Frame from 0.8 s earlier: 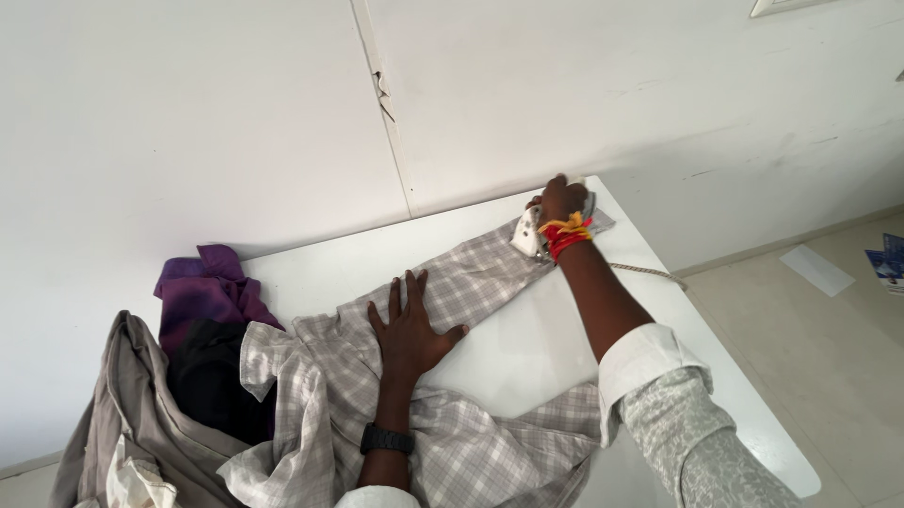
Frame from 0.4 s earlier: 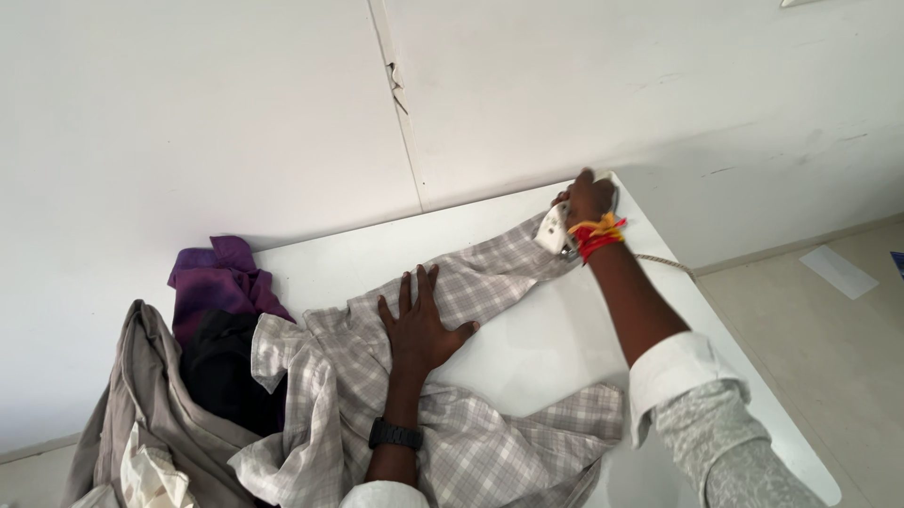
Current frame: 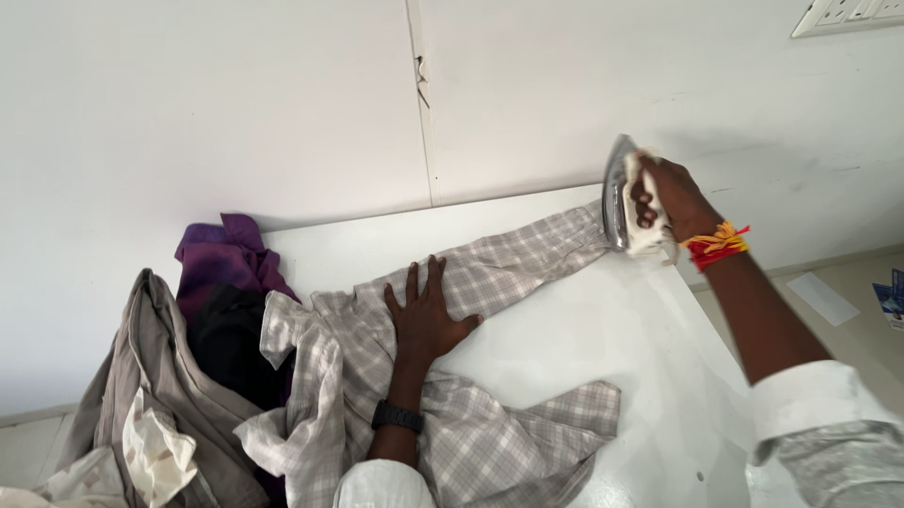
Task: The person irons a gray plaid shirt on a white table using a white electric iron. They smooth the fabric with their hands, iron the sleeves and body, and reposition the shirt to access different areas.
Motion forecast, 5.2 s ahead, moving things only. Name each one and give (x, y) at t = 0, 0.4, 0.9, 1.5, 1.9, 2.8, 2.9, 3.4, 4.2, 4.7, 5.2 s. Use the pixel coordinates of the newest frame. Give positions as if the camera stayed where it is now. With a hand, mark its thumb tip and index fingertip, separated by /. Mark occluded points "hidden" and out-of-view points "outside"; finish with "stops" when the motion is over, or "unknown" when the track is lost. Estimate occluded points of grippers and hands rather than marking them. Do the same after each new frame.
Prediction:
white electric iron: (633, 205) (569, 247) (592, 224) (537, 261) (543, 260) (553, 247) (560, 233) (498, 247) (569, 201) (617, 223) (638, 234)
left hand: (481, 322)/(435, 259) (477, 324)/(433, 262) (478, 326)/(465, 264) (475, 317)/(457, 276) (476, 318)/(449, 268) (480, 318)/(452, 267) (480, 319)/(452, 268) (483, 319)/(434, 258) stops
right hand: (642, 156)/(636, 181) (542, 245)/(560, 230) (575, 219)/(600, 207) (512, 270)/(533, 244) (522, 265)/(545, 238) (528, 255)/(551, 231) (531, 241)/(557, 220) (475, 255)/(506, 236) (552, 172)/(590, 191) (601, 202)/(606, 190) (618, 202)/(626, 193)

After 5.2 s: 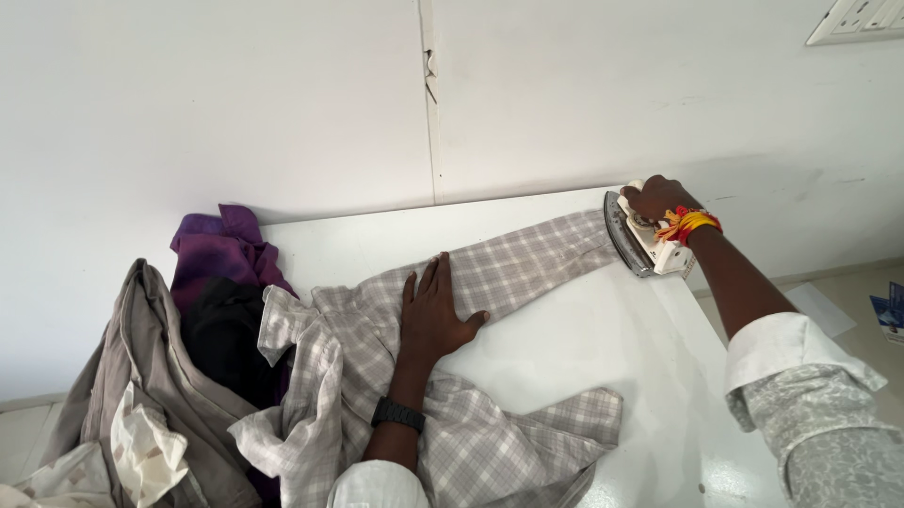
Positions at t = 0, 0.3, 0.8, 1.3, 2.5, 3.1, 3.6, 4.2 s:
white electric iron: (644, 234) (664, 261) (682, 370) (699, 385) stops
gray plaid shirt: (438, 388) (438, 388) (438, 388) (438, 388) (468, 393) (540, 356) (493, 391) (485, 352)
left hand: (486, 316)/(442, 257) (489, 317)/(444, 256) (460, 286)/(428, 249) (274, 283)/(284, 263) (397, 274)/(361, 262) (230, 222)/(182, 176) (290, 282)/(281, 266) (352, 234)/(327, 226)
right hand: (623, 201)/(630, 193) (644, 220)/(664, 221) (648, 324)/(668, 337) (603, 310)/(635, 301) (529, 313)/(513, 260) (622, 115)/(593, 94) (613, 164)/(587, 155) (556, 200)/(562, 198)

